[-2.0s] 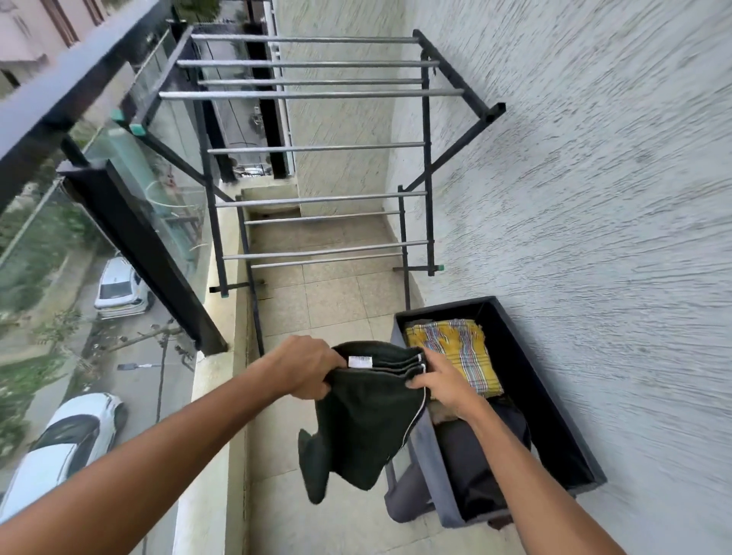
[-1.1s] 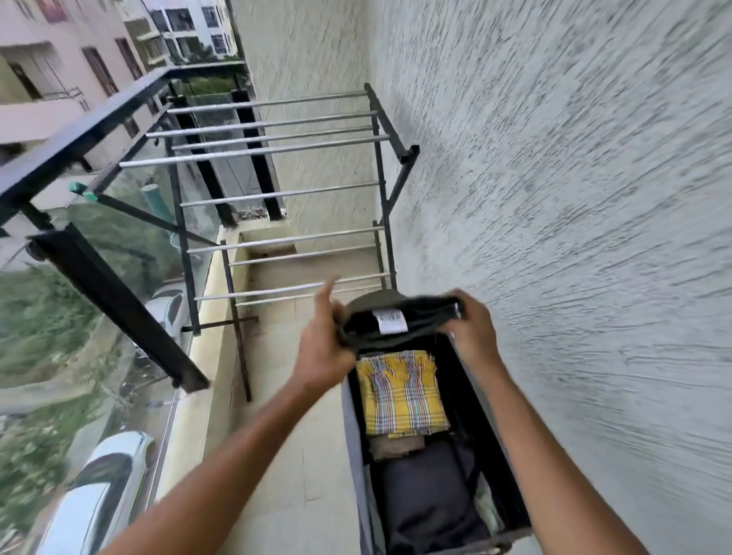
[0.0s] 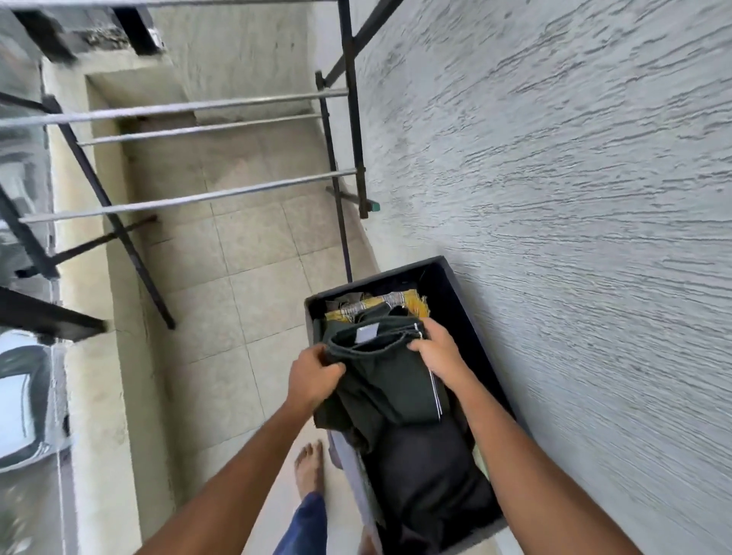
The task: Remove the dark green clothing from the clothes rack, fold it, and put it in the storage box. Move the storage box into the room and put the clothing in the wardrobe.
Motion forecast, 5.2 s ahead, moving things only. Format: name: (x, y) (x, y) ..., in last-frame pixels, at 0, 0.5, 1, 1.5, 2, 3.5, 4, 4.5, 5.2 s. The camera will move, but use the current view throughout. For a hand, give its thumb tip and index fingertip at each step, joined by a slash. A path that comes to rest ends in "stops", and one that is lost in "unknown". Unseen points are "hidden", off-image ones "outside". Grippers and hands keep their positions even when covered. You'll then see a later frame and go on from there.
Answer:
dark green pants with white stripes: (381, 381) (376, 351) (375, 364) (406, 384) (439, 475) (421, 458) stops
dark gray fabric storage box: (417, 412) (417, 412) (417, 412) (417, 412) (417, 412) (427, 414) (413, 388) (420, 419) outside
left hand: (345, 369)/(342, 359) (375, 392)/(375, 362) (358, 430)/(363, 420) (378, 456)/(390, 443) (417, 544)/(420, 527) (392, 370)/(386, 371) (381, 282)/(359, 284) (398, 297)/(366, 307) outside
right hand: (411, 348)/(402, 326) (411, 353)/(425, 328) (424, 379)/(431, 387) (458, 393)/(478, 383) (493, 490)/(520, 465) (527, 492)/(537, 494) (475, 524)/(463, 547) outside outside

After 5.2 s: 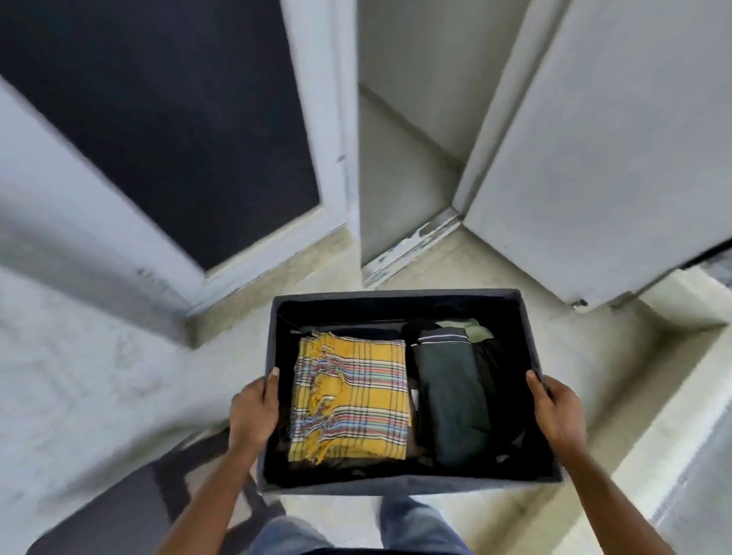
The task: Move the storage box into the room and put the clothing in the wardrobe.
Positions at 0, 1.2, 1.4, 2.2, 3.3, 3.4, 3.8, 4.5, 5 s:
dark gray fabric storage box: (406, 391) (456, 132) (423, 102) (297, 37) outside outside outside outside outside
left hand: (274, 372)/(266, 407) (372, 104)/(372, 121) (335, 78)/(339, 97) (222, 34)/(233, 43) outside outside outside outside outside
right hand: (531, 373)/(535, 404) (539, 107)/(550, 115) (501, 61)/(511, 73) outside outside outside outside outside outside

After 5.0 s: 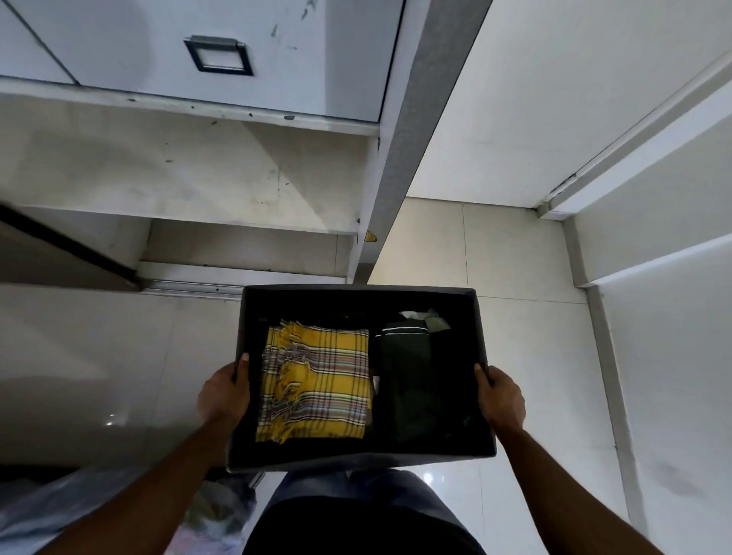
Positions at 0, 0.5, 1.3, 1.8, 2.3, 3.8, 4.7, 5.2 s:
dark gray fabric storage box: (360, 378) (374, 355) (381, 360) stops
yellow plaid scarf: (316, 382) (316, 382) (334, 357) (339, 365) (357, 364) outside outside outside
left hand: (243, 356)/(241, 372) (266, 328)/(262, 348) (313, 361)/(280, 330) (317, 380)/(315, 351) (315, 381)/(286, 315) outside outside (316, 315)/(323, 303)
right hand: (480, 367)/(479, 388) (494, 358)/(492, 379) (349, 339)/(387, 313) (363, 372)/(368, 345) (394, 345)/(386, 321) outside outside (353, 320)/(350, 309)

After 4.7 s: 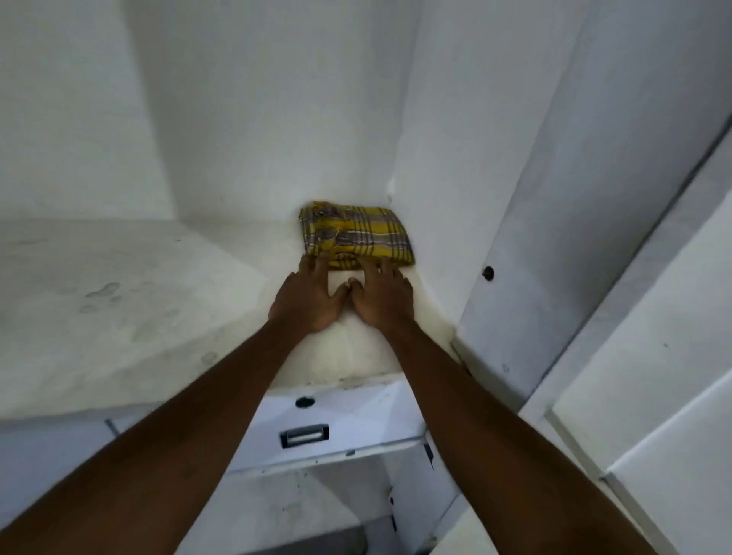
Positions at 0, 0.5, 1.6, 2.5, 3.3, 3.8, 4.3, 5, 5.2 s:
folded brown garment: hidden outside outside outside outside outside (328, 501) (215, 273) (208, 265)
left hand: (348, 281)/(324, 249) outside outside outside outside outside (246, 421)/(260, 429) (199, 273)/(193, 232) (205, 303)/(210, 260)
right hand: (353, 280)/(363, 261) outside outside outside outside outside (387, 441)/(382, 453) (268, 267)/(294, 254) (233, 282)/(257, 249)

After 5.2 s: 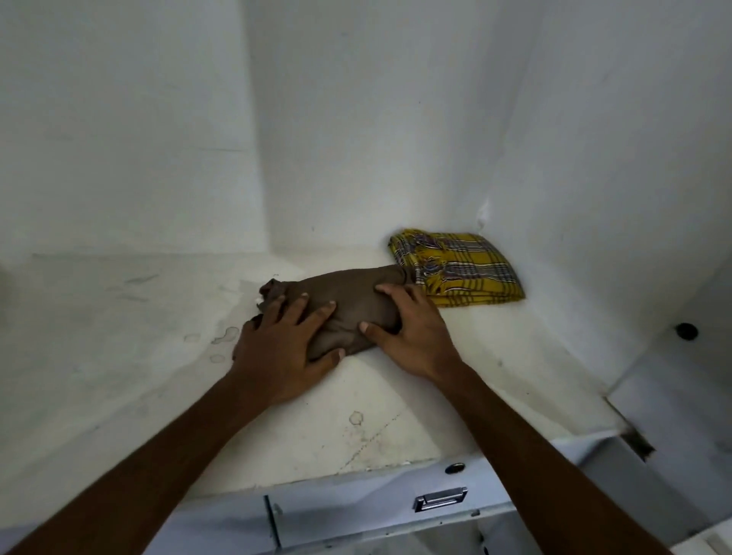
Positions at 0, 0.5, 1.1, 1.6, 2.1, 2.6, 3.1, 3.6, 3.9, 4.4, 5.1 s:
folded brown garment: (341, 309) (328, 266) (334, 260) (343, 267) stops
left hand: (342, 351)/(331, 300) (322, 291)/(316, 260) (322, 299)/(303, 266) (424, 462)/(394, 419) outside outside outside outside outside outside outside
right hand: (360, 325)/(377, 287) (357, 273)/(362, 246) (345, 284)/(354, 255) (445, 459)/(428, 401) outside outside outside outside outside outside outside

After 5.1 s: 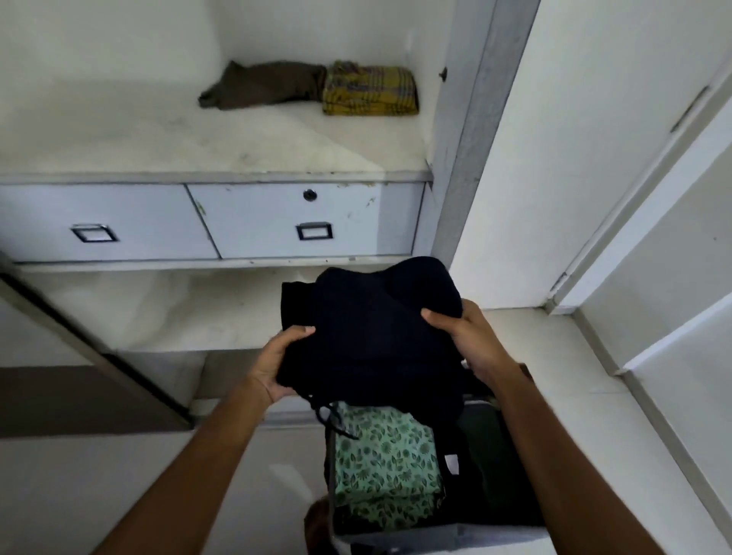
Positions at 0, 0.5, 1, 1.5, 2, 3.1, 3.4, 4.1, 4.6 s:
navy drawstring garment: (373, 338) (246, 134) (126, 52) (133, 62) (112, 46) (145, 61) hidden hidden hidden
green leaf-print cloth: (385, 463) (385, 463) (385, 463) (385, 463) (385, 463) (385, 463) (385, 463) (398, 410) (399, 399)
left hand: (325, 338)/(334, 328) (195, 137)/(212, 135) (100, 60)/(110, 59) (105, 66)/(103, 95) (125, 76)/(131, 69) (305, 259)/(309, 262) (388, 462)/(393, 445) (386, 464)/(363, 448) (388, 454)/(388, 451)
right hand: (422, 313)/(418, 303) (309, 133)/(315, 113) (184, 51)/(182, 23) (183, 79)/(210, 60) (200, 70)/(197, 70) (328, 280)/(325, 266) (445, 488)/(437, 477) (405, 460)/(413, 456) (398, 449)/(416, 444)

